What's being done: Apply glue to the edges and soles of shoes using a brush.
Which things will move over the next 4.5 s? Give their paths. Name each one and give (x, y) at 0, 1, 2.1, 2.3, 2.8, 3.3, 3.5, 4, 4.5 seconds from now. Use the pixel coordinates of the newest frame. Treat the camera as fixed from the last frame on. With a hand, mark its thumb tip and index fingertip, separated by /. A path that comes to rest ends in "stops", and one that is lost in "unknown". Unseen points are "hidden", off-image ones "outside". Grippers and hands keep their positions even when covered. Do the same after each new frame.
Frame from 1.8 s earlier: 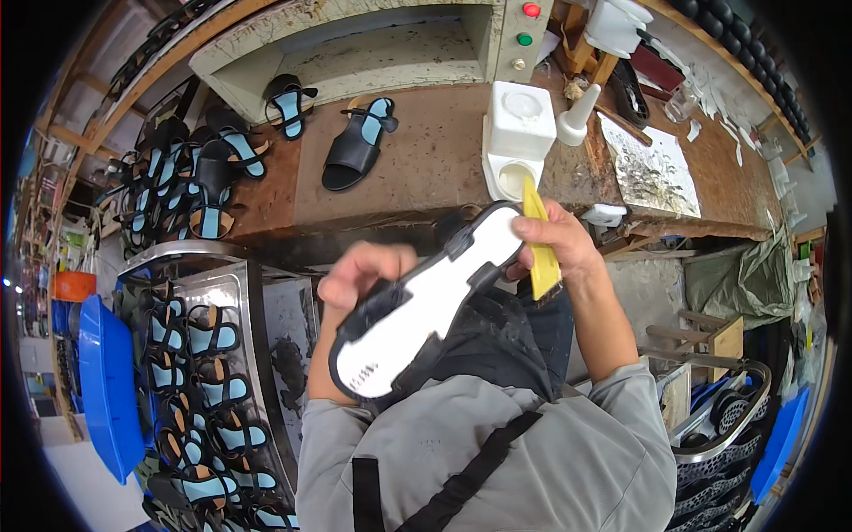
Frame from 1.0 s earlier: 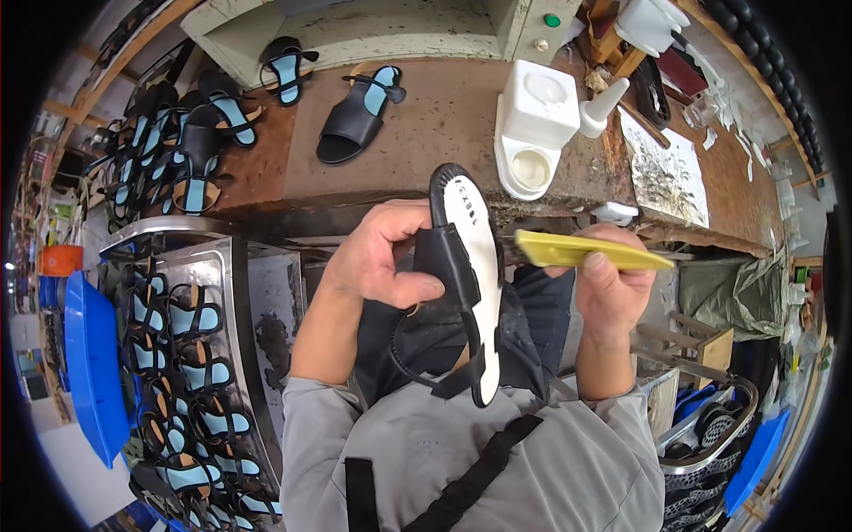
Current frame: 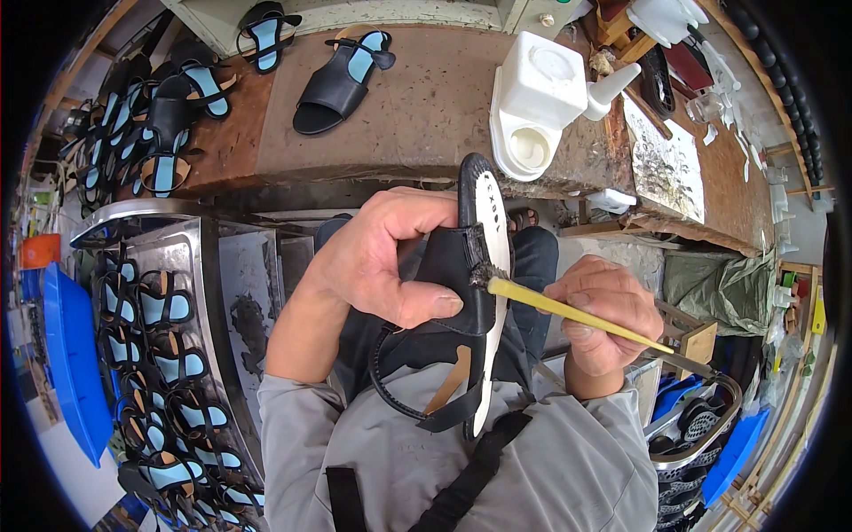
yellow glue brush: (572, 314) (593, 297) (575, 297) (578, 300) (581, 324) (594, 344) (603, 336) (598, 304) (587, 351)
black sandal with white sole: (477, 295) (480, 299) (495, 263) (504, 260) (505, 259) (503, 266) (500, 269) (497, 282) (483, 265)
left hand: (450, 310)/(492, 243) (462, 324)/(477, 248) (479, 248)/(477, 181) (489, 240)/(483, 180) (485, 222)/(477, 169) (484, 229)/(476, 177) (483, 241)/(477, 185) (482, 269)/(479, 194) (448, 275)/(458, 167)
right hand: (555, 321)/(570, 298) (582, 312)/(584, 287) (559, 306)/(575, 282) (561, 312)/(579, 291) (564, 335)/(583, 313) (583, 358)/(588, 332) (599, 349)/(598, 329) (585, 309)/(595, 288) (576, 370)/(576, 340)

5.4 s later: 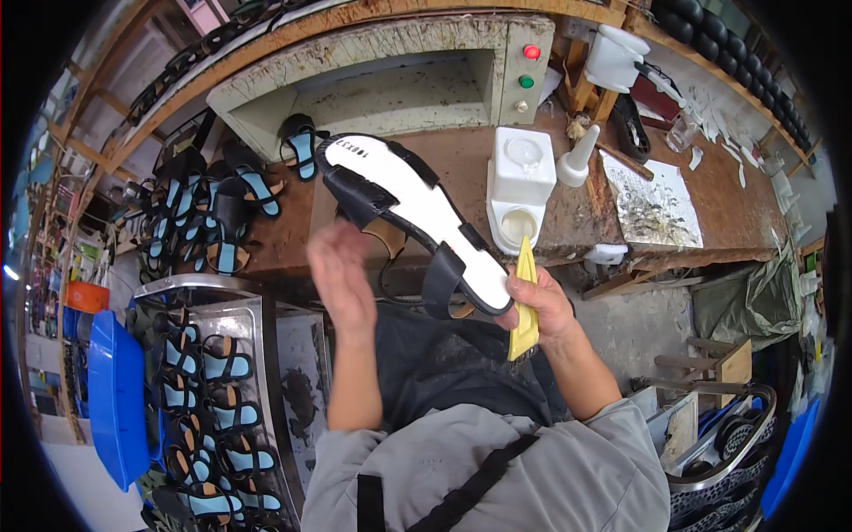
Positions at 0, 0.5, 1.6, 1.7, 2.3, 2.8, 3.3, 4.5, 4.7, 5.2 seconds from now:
yellow glue brush: (524, 303) (515, 316) (550, 241) (553, 238) (537, 308) (543, 355) (558, 307) (527, 259) (562, 185) (662, 53)
black sandal with white sole: (418, 221) (415, 234) (444, 236) (451, 235) (446, 240) (449, 247) (458, 264) (453, 166) (483, 83) hidden
left hand: (333, 256)/(337, 227) (435, 292)/(446, 253) (455, 282)/(459, 291) (460, 280)/(466, 292) (459, 303)/(467, 313) (466, 310)/(474, 325) (472, 346)/(471, 355) (431, 251)/(442, 246) (479, 210)/(479, 195) unknown
right hand: (513, 282)/(507, 288) (502, 295)/(494, 302) (544, 241)/(542, 243) (553, 236)/(548, 236) (521, 316)/(524, 299) (526, 359)/(533, 341) (550, 323)/(547, 310) (514, 254)/(513, 257) (540, 180)/(538, 185) (643, 25)/(620, 32)

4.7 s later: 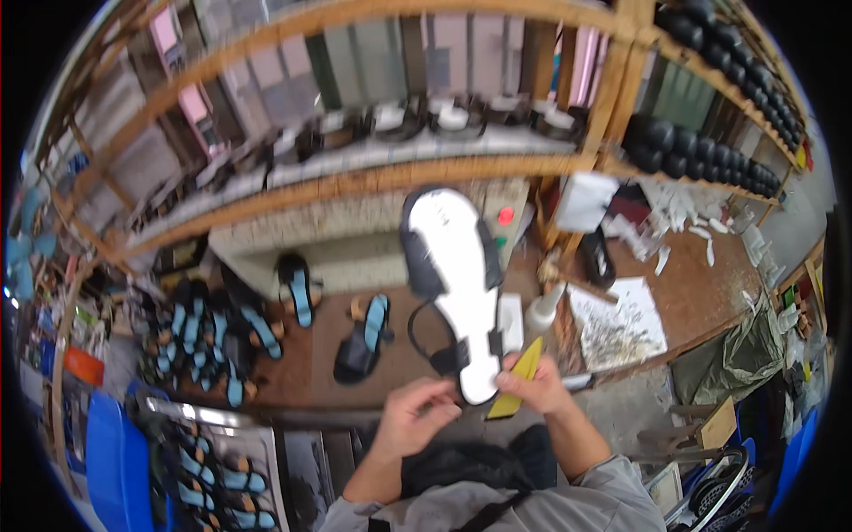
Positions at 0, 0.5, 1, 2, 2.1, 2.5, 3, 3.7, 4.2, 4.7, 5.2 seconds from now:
yellow glue brush: (516, 380) (610, 285) (599, 328) (501, 323) (513, 326) (472, 339) (425, 430) (476, 399) (508, 385) (514, 397) (483, 452)
black sandal with white sole: (458, 293) outside outside hidden hidden hidden hidden hidden hidden hidden hidden
black sandal with blue-printed white sole: (363, 339) (363, 339) (363, 339) (364, 337) (364, 335) (400, 396) (445, 505) (449, 481) (424, 443) (433, 443) (441, 468)
left hand: (452, 405)/(453, 392) outside outside (379, 350)/(365, 335) (385, 359)/(369, 344) (396, 420)/(384, 425) (407, 529)/(405, 519) (426, 461)/(458, 460) (402, 421)/(428, 418) (410, 420)/(439, 417) (410, 453)/(451, 451)
right hand: (499, 380)/(498, 380) (597, 261)/(576, 264) (601, 294)/(582, 304) (512, 320)/(498, 331) (523, 326)/(507, 335) (467, 346)/(463, 326) (419, 439)/(417, 420) (471, 406)/(470, 394) (502, 385)/(501, 382) (510, 395)/(510, 393) (477, 457)/(477, 447)

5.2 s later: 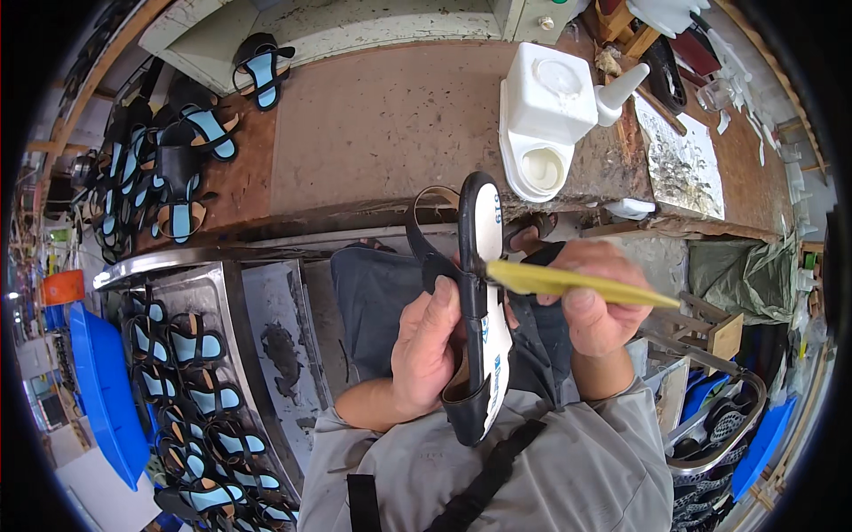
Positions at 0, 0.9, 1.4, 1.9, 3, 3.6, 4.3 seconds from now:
yellow glue brush: (575, 285) (566, 371) (562, 391) (565, 418) (585, 383) (555, 291) (586, 219)
black sandal with blue-printed white sole: (477, 309) (475, 335) (479, 335) (482, 334) (484, 350) (387, 240) (395, 215)
left hand: (427, 278)/(502, 276) (435, 306)/(486, 267) (436, 304)/(492, 258) (422, 296)/(500, 273) (427, 327)/(503, 304) (302, 227)/(366, 172) (442, 301)/(445, 277)
right hand: (562, 293)/(564, 272) (561, 383)/(559, 357) (548, 397)/(560, 385) (547, 418)/(560, 406) (574, 379)/(581, 371) (548, 270)/(527, 271) (590, 196)/(568, 205)

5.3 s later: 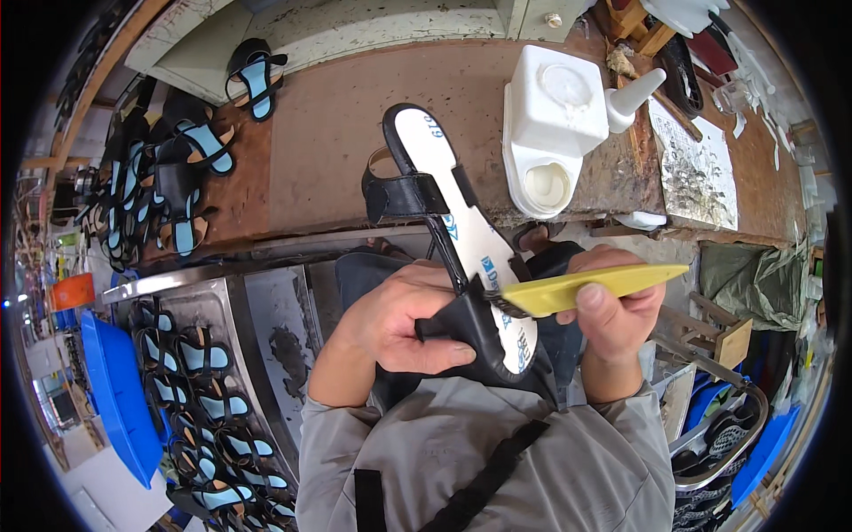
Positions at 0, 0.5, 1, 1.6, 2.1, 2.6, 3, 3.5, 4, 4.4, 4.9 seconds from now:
yellow glue brush: (586, 286) (580, 375) (582, 428) (595, 456) (589, 435) (587, 392) (612, 458) (653, 348) (545, 297) (548, 299) (577, 202)
black sandal with blue-printed white sole: (461, 242) (466, 300) (478, 334) (481, 352) (464, 358) (435, 352) (406, 348) (399, 342) (406, 397) (397, 285) (446, 279)
left hand: (465, 352)/(475, 330) (466, 415)/(479, 394) (462, 433)/(477, 408) (466, 445)/(482, 422) (463, 462)/(475, 443) (459, 442)/(476, 411) (456, 423)/(466, 392) (446, 424)/(460, 406) (332, 420)/(372, 408) (383, 351)/(351, 313) (412, 274)/(430, 236)
right hand: (582, 286)/(577, 273) (554, 383)/(566, 360) (559, 432)/(570, 417) (573, 461)/(581, 448) (568, 445)/(576, 426) (580, 404)/(578, 381) (573, 473)/(581, 461) (682, 333)/(666, 321) (524, 274)/(516, 280) (541, 262)/(526, 289) (567, 200)/(565, 194)

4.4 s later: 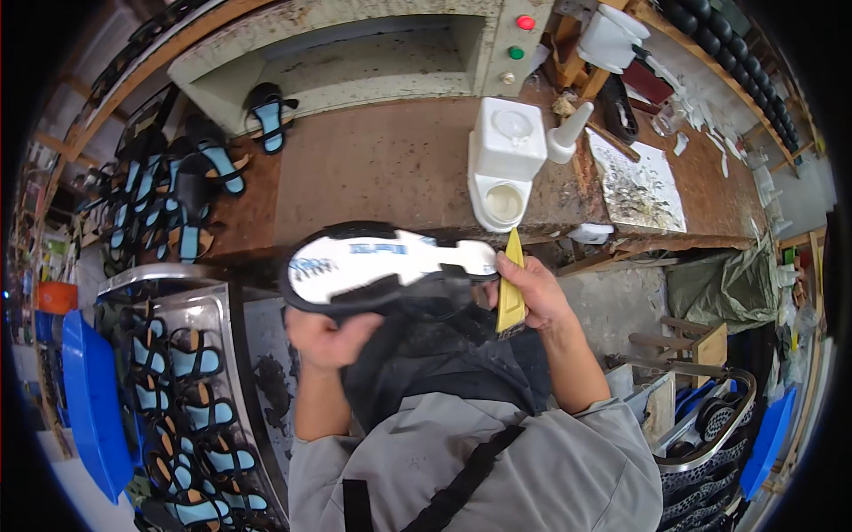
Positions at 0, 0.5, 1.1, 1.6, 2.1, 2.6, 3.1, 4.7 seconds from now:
yellow glue brush: (511, 286) (529, 214) (533, 227) (531, 271) (545, 315) (559, 352) (558, 316) (507, 303)
black sandal with blue-printed white sole: (389, 269) (426, 271) (458, 267) (460, 296) (470, 314) (473, 322) (442, 296) (386, 226)
left hand: (379, 315)/(355, 279) (400, 266)/(413, 240) (430, 265)/(458, 241) (436, 311)/(466, 271) (444, 327)/(469, 290) (443, 328)/(468, 298) (431, 347)/(438, 311) (305, 270)/(283, 209)
right hand: (501, 255)/(492, 281) (520, 213)/(518, 210) (525, 232)/(526, 223) (511, 280)/(519, 262) (524, 322)/(531, 302) (538, 361)/(545, 342) (540, 327)/(542, 308) (493, 291)/(486, 305)

